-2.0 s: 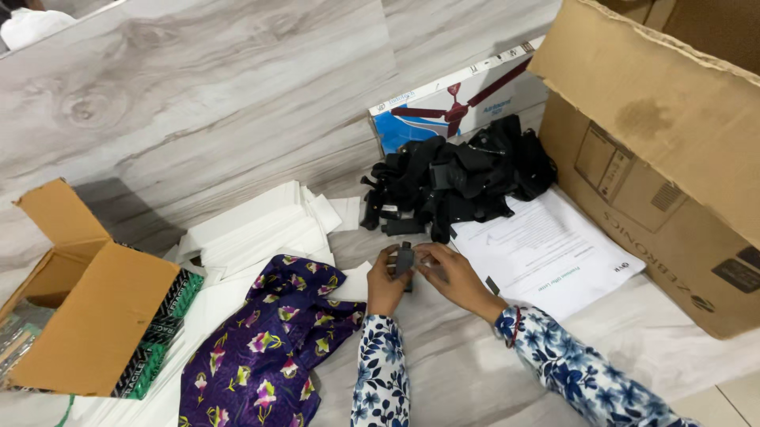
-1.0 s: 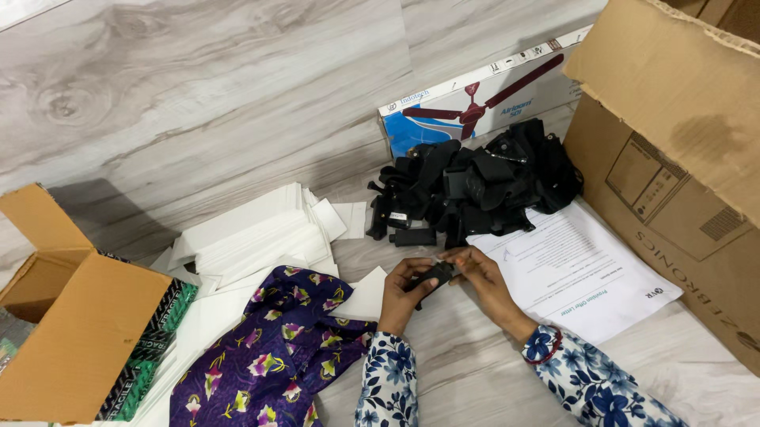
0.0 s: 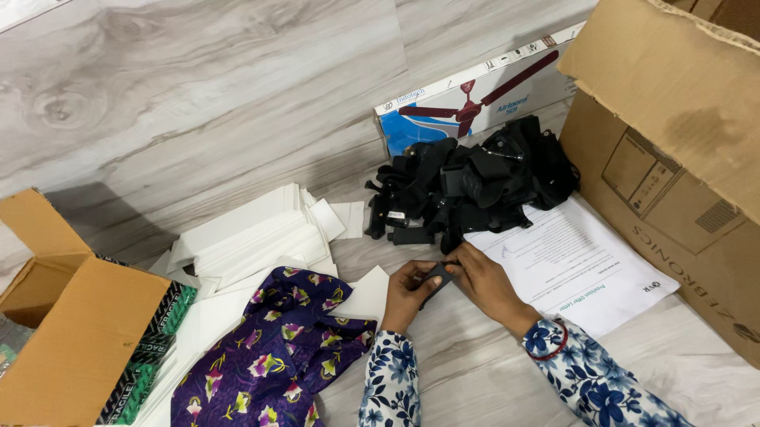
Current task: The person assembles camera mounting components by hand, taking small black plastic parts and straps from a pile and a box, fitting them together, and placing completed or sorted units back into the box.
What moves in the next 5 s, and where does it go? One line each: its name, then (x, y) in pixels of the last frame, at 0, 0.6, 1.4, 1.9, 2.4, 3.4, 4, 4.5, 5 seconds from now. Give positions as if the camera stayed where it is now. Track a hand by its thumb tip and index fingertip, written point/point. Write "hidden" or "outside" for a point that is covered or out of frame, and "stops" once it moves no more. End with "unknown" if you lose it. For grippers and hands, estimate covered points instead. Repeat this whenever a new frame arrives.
black plastic phone clamp: (433, 283) (478, 286) hidden hidden hidden hidden hidden hidden hidden
black head strap camera mount: hidden hidden hidden (481, 233) (472, 223) (468, 238) (456, 242) (445, 257) (438, 258)
left hand: (441, 279)/(438, 267) (475, 288)/(471, 270) (606, 321)/(616, 317) (457, 269)/(446, 257) (441, 259)/(429, 245) (465, 257)/(444, 227) (433, 240)/(420, 222) (417, 241)/(420, 242) (408, 241)/(419, 234)
right hand: (446, 268)/(449, 262) (487, 285)/(487, 264) outside (507, 263)/(505, 244) (469, 231)/(477, 215) (471, 243)/(467, 220) (459, 253)/(450, 229) (470, 224)/(461, 210) (460, 254)/(438, 200)

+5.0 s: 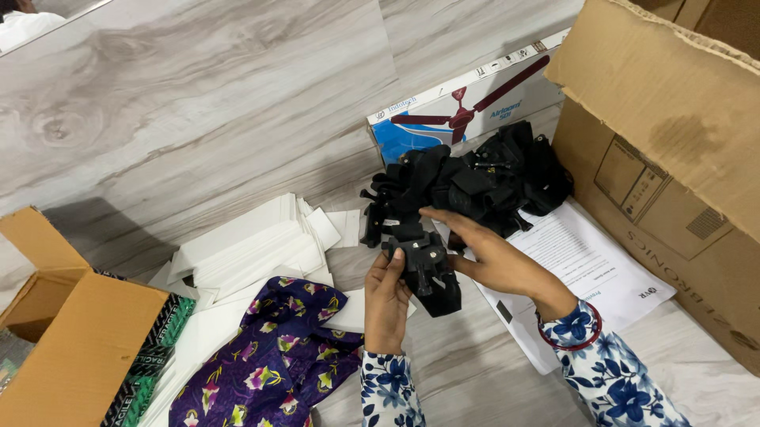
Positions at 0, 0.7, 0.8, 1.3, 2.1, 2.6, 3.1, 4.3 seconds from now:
black head strap camera mount: (425, 268) (422, 268) (407, 260) (386, 251) (431, 226) (436, 250) (431, 266) (429, 263)
left hand: (396, 252)/(407, 244) (400, 251)/(401, 245) (383, 248)/(384, 244) (356, 254)/(365, 251) (416, 259)/(414, 251) (416, 263)/(407, 254) (423, 263)/(403, 234) (418, 268)/(417, 251)
right hand: (447, 264)/(423, 210) (450, 263)/(436, 248) (451, 254)/(434, 231) (412, 293)/(417, 274) (467, 215)/(441, 210) (462, 235)/(443, 204) (437, 295)/(427, 244) (446, 228)/(437, 235)

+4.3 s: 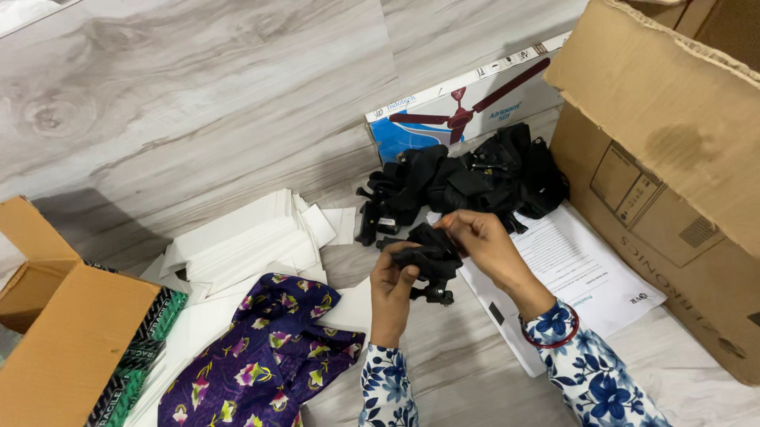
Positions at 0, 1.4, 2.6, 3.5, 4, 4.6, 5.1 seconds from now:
black head strap mount with phone clamp attached: (382, 203) (382, 203) (442, 257) (450, 259) (439, 280) (426, 284) (429, 284)
left hand: (417, 266)/(416, 248) (463, 268)/(462, 258) (427, 262)/(422, 245) (407, 266)/(410, 236) (416, 282)/(425, 264) (412, 277)/(413, 264) (416, 289)/(406, 243)
right hand: (446, 225)/(436, 232) (547, 250)/(544, 225) (460, 212)/(442, 195) (457, 243)/(450, 222) (426, 264)/(420, 249) (424, 263)/(422, 243) (442, 263)/(422, 242)

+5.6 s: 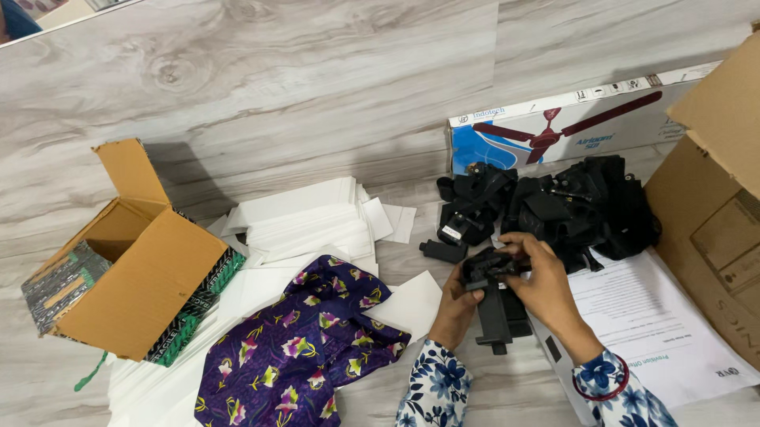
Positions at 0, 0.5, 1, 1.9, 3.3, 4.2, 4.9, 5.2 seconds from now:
black head strap mount with phone clamp attached: (495, 292) (446, 275) (480, 294) (657, 254) hidden hidden hidden hidden
black plastic phone clamp: (443, 251) (443, 251) (443, 251) (443, 251) (472, 260) (560, 240) hidden hidden
left hand: (482, 293)/(479, 257) (448, 294)/(450, 266) (461, 294)/(482, 268) (504, 290)/(526, 263) (477, 273)/(467, 246) (475, 253)/(504, 247) (536, 281)/(526, 260) (548, 282)/(524, 244)
right hand: (505, 276)/(504, 240) (488, 293)/(483, 274) (504, 260)/(501, 252) (664, 281)/(720, 240) (501, 280)/(505, 268) (562, 241)/(559, 204) outside outside

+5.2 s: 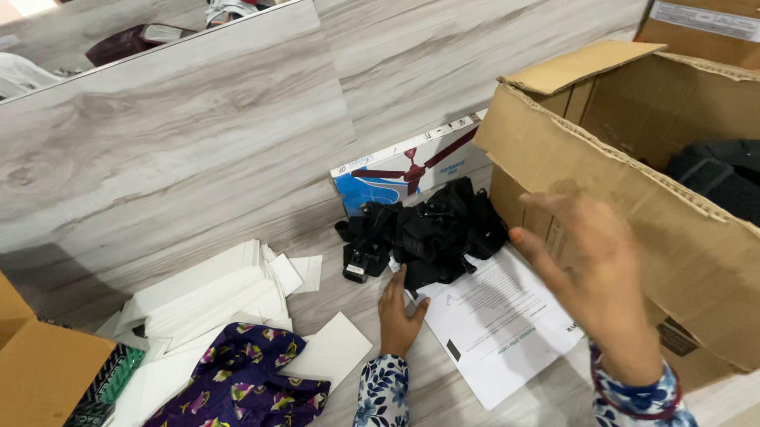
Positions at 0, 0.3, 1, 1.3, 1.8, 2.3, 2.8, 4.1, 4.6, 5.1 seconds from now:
black head strap camera mount: (425, 273) (416, 287) (393, 293) (417, 286) (414, 294) (395, 280) (414, 260) (399, 270) (389, 267) (414, 266)
left hand: (424, 296)/(400, 269) (428, 313)/(412, 287) (355, 287)/(363, 273) (382, 289)/(365, 275) (383, 293)/(388, 280) (392, 287)/(391, 271) (392, 279)/(399, 273) (394, 280)/(398, 274) (389, 276)/(389, 268) (394, 275)/(366, 251)
right hand: (519, 236)/(533, 203) (406, 282)/(409, 265) (411, 280)/(399, 260) (429, 251)/(431, 239) (403, 270)/(408, 254) (403, 275)/(405, 257) (427, 253)/(436, 249) (420, 262)/(409, 241) (399, 288)/(393, 246) (415, 270)/(421, 242)

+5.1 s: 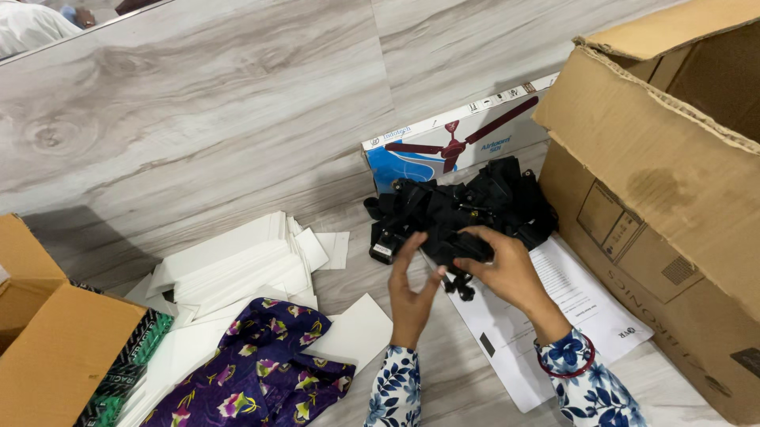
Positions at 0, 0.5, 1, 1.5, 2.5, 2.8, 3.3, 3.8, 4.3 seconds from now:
black head strap camera mount: (456, 251) (443, 258) (688, 182) hidden hidden hidden hidden hidden hidden
black head strap mount with white label: hidden hidden hidden hidden (471, 230) (493, 276) (453, 277) (453, 267) (445, 272)
left hand: (436, 262)/(405, 233) (435, 265)/(427, 244) (470, 272)/(464, 246) (502, 280)/(498, 267) (438, 273)/(436, 261) (435, 269)/(453, 252) (421, 273)/(440, 274) (389, 262)/(418, 258) (430, 264)/(431, 255)
right hand: (460, 258)/(468, 227) (448, 271)/(450, 232) (671, 205)/(727, 144) outside (483, 225)/(487, 218) (508, 208)/(496, 212) (453, 289)/(444, 246) (459, 255)/(459, 240) (442, 264)/(452, 252)

